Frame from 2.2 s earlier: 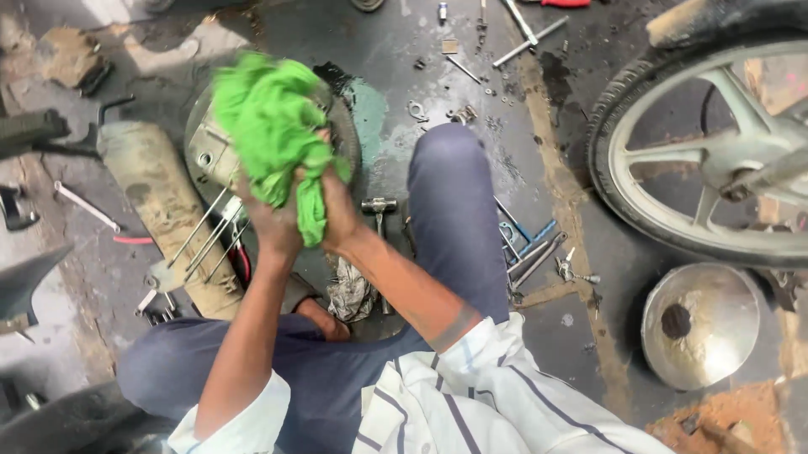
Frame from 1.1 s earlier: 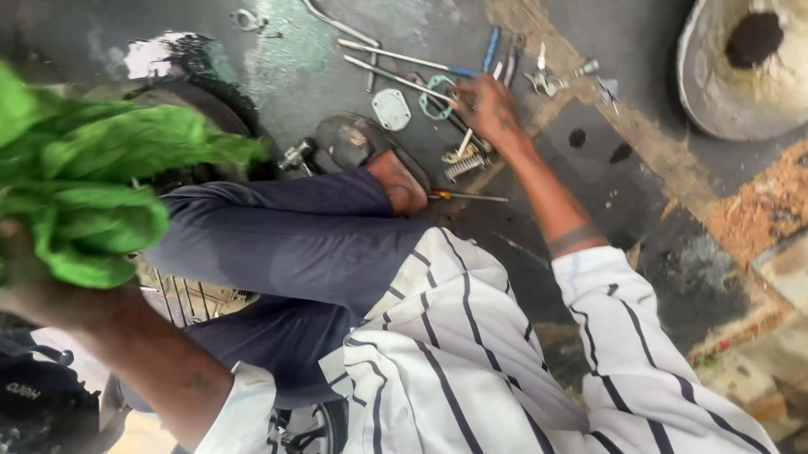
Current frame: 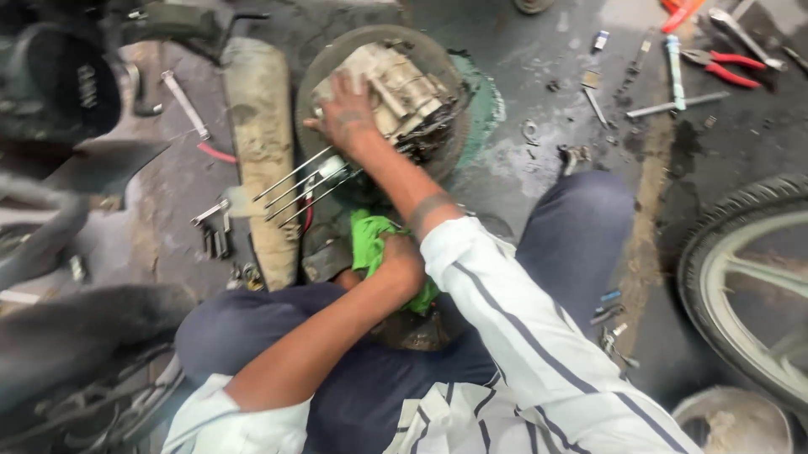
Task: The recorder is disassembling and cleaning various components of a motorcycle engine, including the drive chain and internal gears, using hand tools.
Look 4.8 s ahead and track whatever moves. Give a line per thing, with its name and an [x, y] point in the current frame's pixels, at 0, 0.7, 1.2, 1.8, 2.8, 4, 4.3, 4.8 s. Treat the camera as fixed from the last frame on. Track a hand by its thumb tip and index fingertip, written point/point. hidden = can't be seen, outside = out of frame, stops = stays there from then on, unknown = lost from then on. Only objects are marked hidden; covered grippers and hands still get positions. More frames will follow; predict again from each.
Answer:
green cloth: [376, 246] [394, 237] [359, 249] [361, 295] [350, 257] [346, 284] [343, 285] [341, 258]
left hand: [415, 264]/[414, 253] [417, 256]/[431, 232] [394, 270]/[397, 219] [340, 239]/[343, 233] [347, 269]/[324, 238] [337, 300]/[331, 249] [337, 298]/[339, 248] [314, 231]/[318, 198]
right hand: [304, 126]/[316, 102] [523, 27]/[534, 44] outside [350, 256]/[344, 229] [320, 220]/[337, 210] [644, 203]/[676, 195] [636, 189]/[655, 184] [600, 89]/[598, 48]

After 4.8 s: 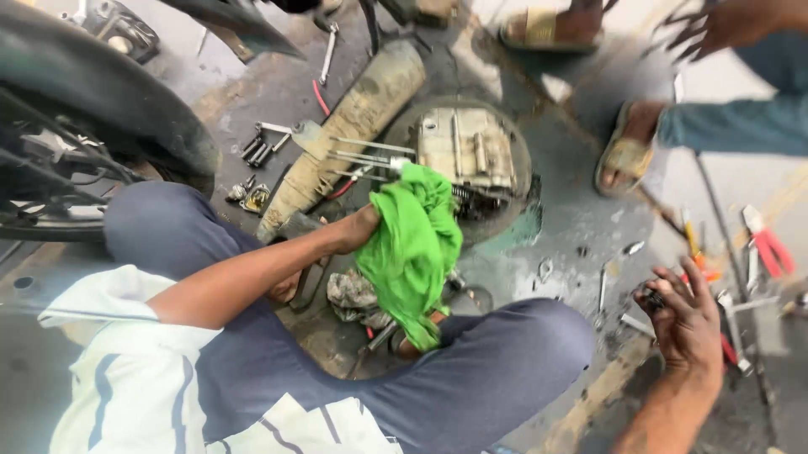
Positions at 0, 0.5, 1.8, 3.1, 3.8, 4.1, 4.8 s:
green cloth: [412, 246] [385, 122] [415, 122] [379, 316] stops
black oil filler cap: [649, 299] hidden [412, 198] [422, 122] [425, 123] [434, 132] [440, 129]
left hand: [405, 211]/[421, 193] [362, 145]/[387, 143] [351, 105]/[351, 110] [406, 298]/[427, 265] [401, 307]/[432, 269] [405, 307]/[432, 274] [405, 309]/[438, 278]
right hand: [671, 288]/[685, 261] outside [442, 191]/[462, 171] [434, 138]/[434, 123] [432, 129]/[456, 131] [444, 129]/[466, 131] [442, 130]/[462, 135]

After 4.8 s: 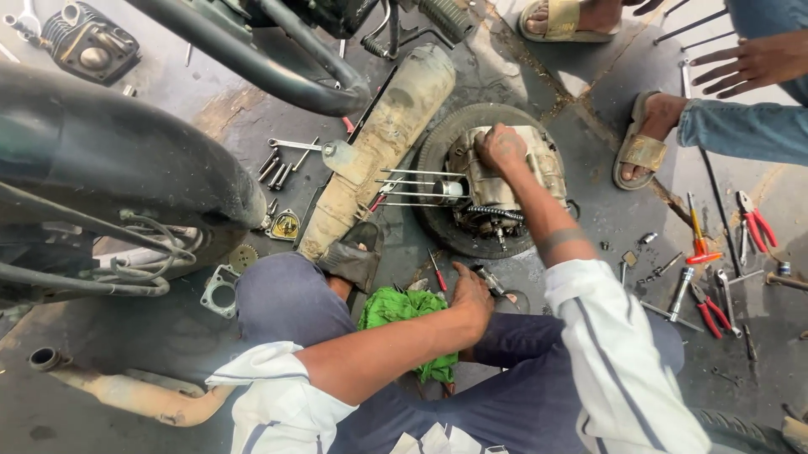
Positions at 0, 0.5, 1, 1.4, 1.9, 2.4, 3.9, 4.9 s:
black oil filler cap: [484, 143] [486, 139] [488, 144] [487, 146] [508, 175] stops
metal timing chain: [495, 212] [495, 212] [495, 212] [495, 212] [525, 229] [528, 237] [444, 216] [436, 229]
left hand: [461, 333]/[486, 297] [463, 331]/[486, 299] [465, 334]/[494, 296] [477, 327]/[489, 295] [407, 232]/[409, 170] [787, 419]/outside [411, 207]/[400, 207] [392, 222]/[394, 219]
right hand: [475, 138]/[493, 140] [477, 138]/[499, 143] [473, 147]/[492, 142] [475, 142]/[492, 146] [556, 239]/[559, 238] [723, 214]/[717, 218] [775, 303]/[776, 290] [513, 240]/[501, 247]

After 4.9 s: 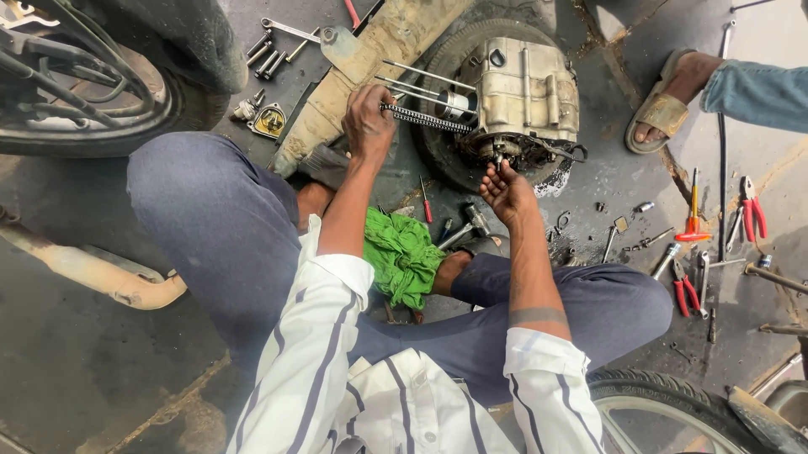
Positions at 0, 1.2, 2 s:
metal timing chain: [429, 120] [421, 121] [412, 91]
left hand: [384, 110]/[386, 104] [378, 111]/[378, 103] [370, 82]/[353, 66]
right hand: [505, 159]/[492, 165] [483, 156]/[476, 161] [763, 220]/[779, 240]

